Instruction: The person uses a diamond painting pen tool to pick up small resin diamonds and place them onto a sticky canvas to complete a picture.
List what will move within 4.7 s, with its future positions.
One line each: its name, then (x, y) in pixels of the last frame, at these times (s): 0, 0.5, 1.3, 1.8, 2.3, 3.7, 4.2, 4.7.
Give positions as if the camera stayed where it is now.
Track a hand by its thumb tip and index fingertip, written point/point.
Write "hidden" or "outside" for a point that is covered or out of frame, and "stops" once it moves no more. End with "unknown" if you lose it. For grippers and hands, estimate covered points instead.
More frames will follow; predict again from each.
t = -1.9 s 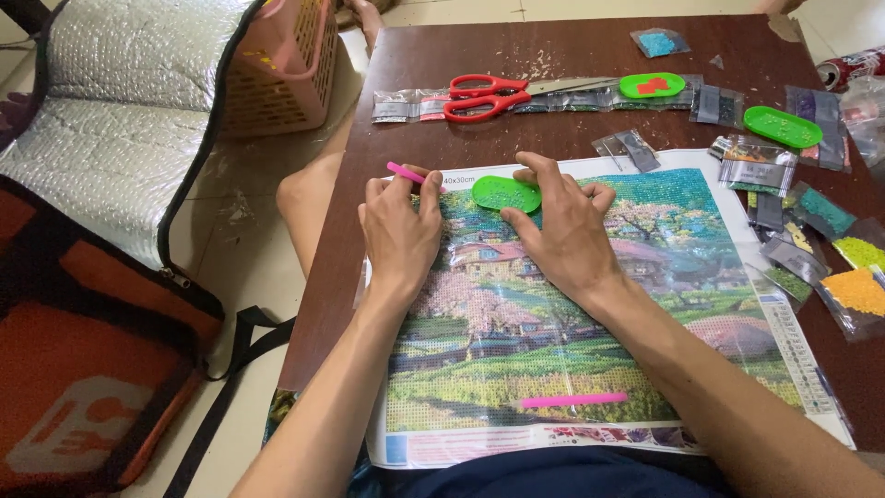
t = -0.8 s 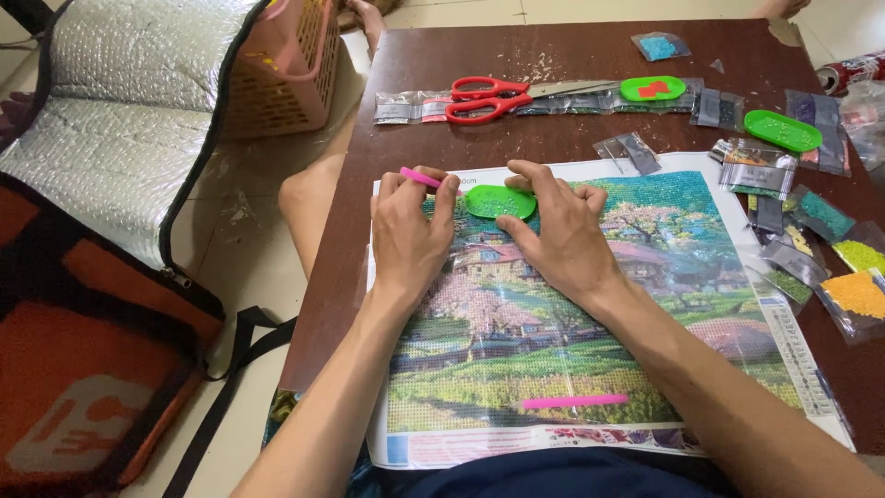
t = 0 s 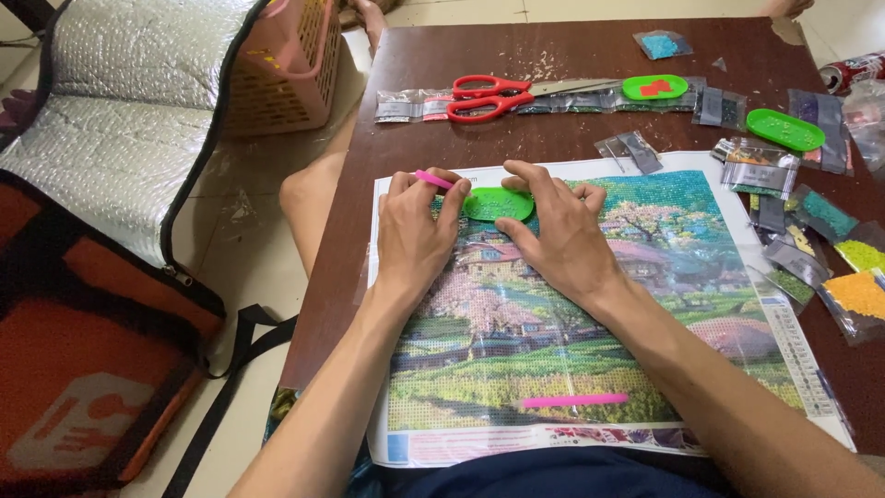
pink diamond painting pen: (436, 180) (405, 173) (406, 172) (405, 171) (406, 172) (436, 183) (439, 183) (414, 176)
left hand: (465, 182)/(461, 186) (436, 171)/(438, 179) (434, 176)/(432, 181) (434, 176)/(434, 183) (433, 177)/(433, 181) (468, 186)/(463, 191) (469, 186)/(466, 194) (445, 175)/(448, 186)

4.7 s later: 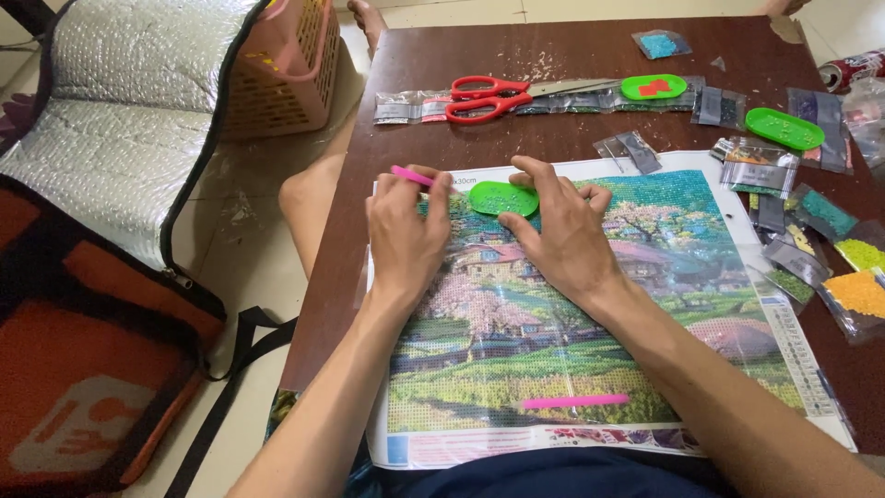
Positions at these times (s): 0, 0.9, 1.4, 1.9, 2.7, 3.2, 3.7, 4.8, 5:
left hand: (442, 175)/(446, 186) (432, 174)/(430, 180) (433, 172)/(433, 178) (434, 176)/(434, 183) (434, 176)/(434, 182) (458, 181)/(454, 189) (461, 178)/(458, 186) (454, 181)/(450, 189) (454, 183)/(453, 193)

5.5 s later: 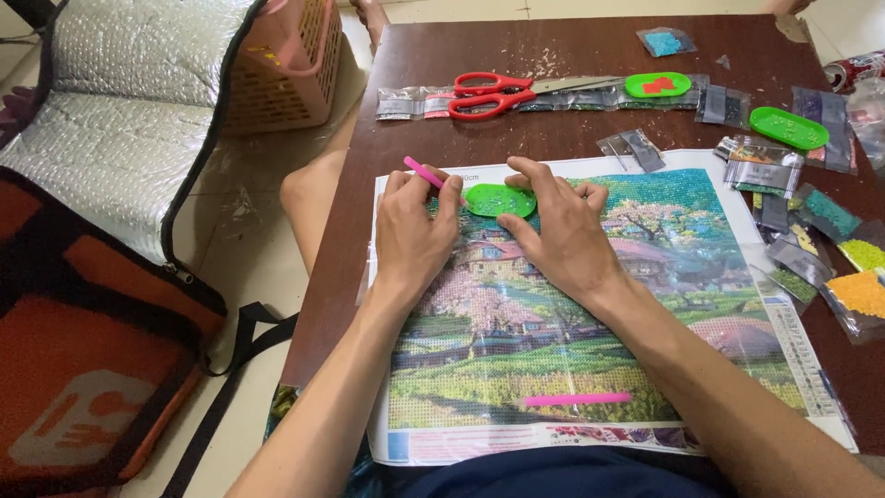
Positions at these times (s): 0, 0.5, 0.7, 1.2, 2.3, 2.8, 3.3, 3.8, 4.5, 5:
pink diamond painting pen: (425, 173) (392, 167) (395, 167) (402, 168) (419, 171) (441, 177) (442, 177) (438, 176) stops
left hand: (454, 179)/(452, 190) (419, 168)/(421, 180) (423, 170)/(423, 181) (428, 171)/(429, 181) (450, 171)/(450, 179) (473, 181)/(468, 187) (470, 181)/(467, 190) (469, 179)/(464, 186) stops

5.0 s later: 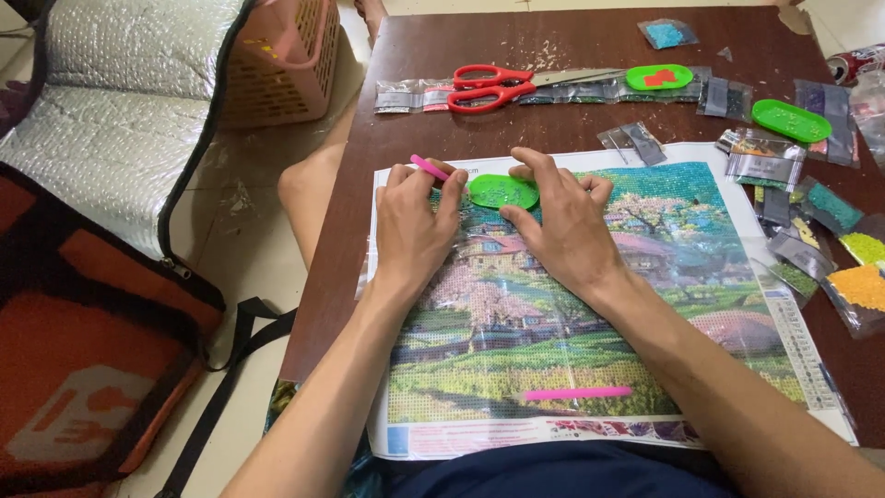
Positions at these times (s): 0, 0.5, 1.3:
pink diamond painting pen: (431, 169) (405, 162) (403, 160)
left hand: (462, 171)/(457, 180) (438, 162)/(436, 170) (427, 162)/(429, 176)

